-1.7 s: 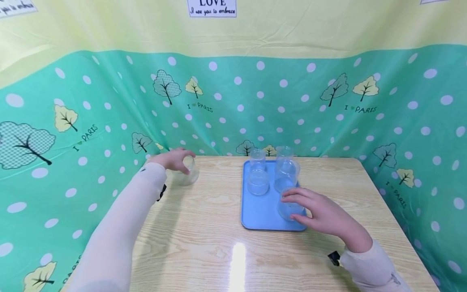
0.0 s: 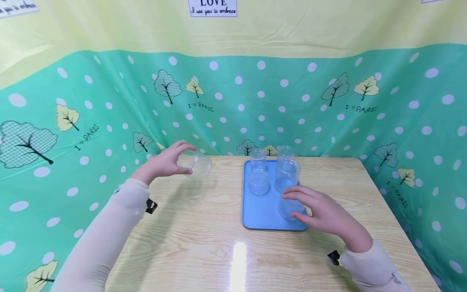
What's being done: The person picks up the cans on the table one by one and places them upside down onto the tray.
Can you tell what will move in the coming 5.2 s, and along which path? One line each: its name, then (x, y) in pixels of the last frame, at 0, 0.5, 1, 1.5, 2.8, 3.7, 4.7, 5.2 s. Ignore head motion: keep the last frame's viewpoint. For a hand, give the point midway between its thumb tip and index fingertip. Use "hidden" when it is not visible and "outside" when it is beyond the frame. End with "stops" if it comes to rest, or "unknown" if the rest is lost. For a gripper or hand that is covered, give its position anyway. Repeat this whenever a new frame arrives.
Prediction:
clear plastic can: (197, 164) (198, 165) (201, 165) (206, 163) (219, 176) (231, 184) (236, 184) (237, 184)
left hand: (191, 162) (190, 162) (190, 165) (193, 164) (202, 180) (214, 187) (218, 188) (219, 189)
right hand: (284, 208) (286, 207) (287, 204) (289, 203) (290, 200) (291, 196) (286, 190) (273, 188)

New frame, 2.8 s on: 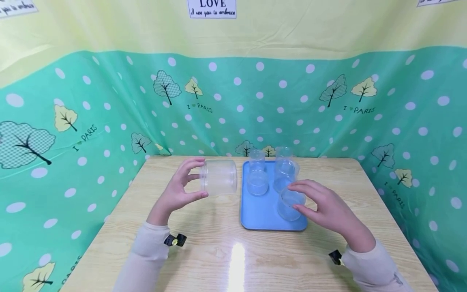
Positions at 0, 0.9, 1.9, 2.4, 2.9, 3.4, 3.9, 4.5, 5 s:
clear plastic can: (218, 177) (231, 185) (235, 185) (236, 185) (240, 187) stops
left hand: (202, 180) (214, 187) (217, 189) (218, 189) (222, 191) stops
right hand: (289, 201) (290, 197) (285, 190) (273, 189) (261, 190) (255, 192) stops

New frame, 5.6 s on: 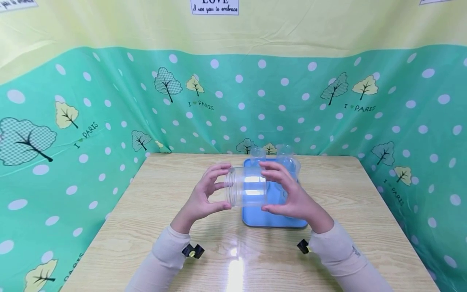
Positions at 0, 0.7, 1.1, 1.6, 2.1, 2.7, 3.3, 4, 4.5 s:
clear plastic can: (247, 187) (248, 187) (251, 187) (255, 187) (257, 187) (258, 187) (259, 189) stops
right hand: (259, 193) (261, 194) (264, 194) (268, 192) (269, 190) (265, 187) (261, 189) (255, 191) (253, 191)

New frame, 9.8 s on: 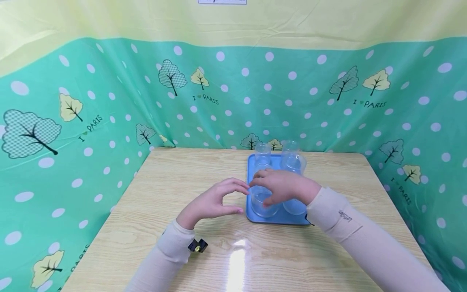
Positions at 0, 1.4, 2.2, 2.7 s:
left hand: (244, 205) (247, 197) stops
right hand: (253, 198) (260, 191) (267, 193) (275, 195)

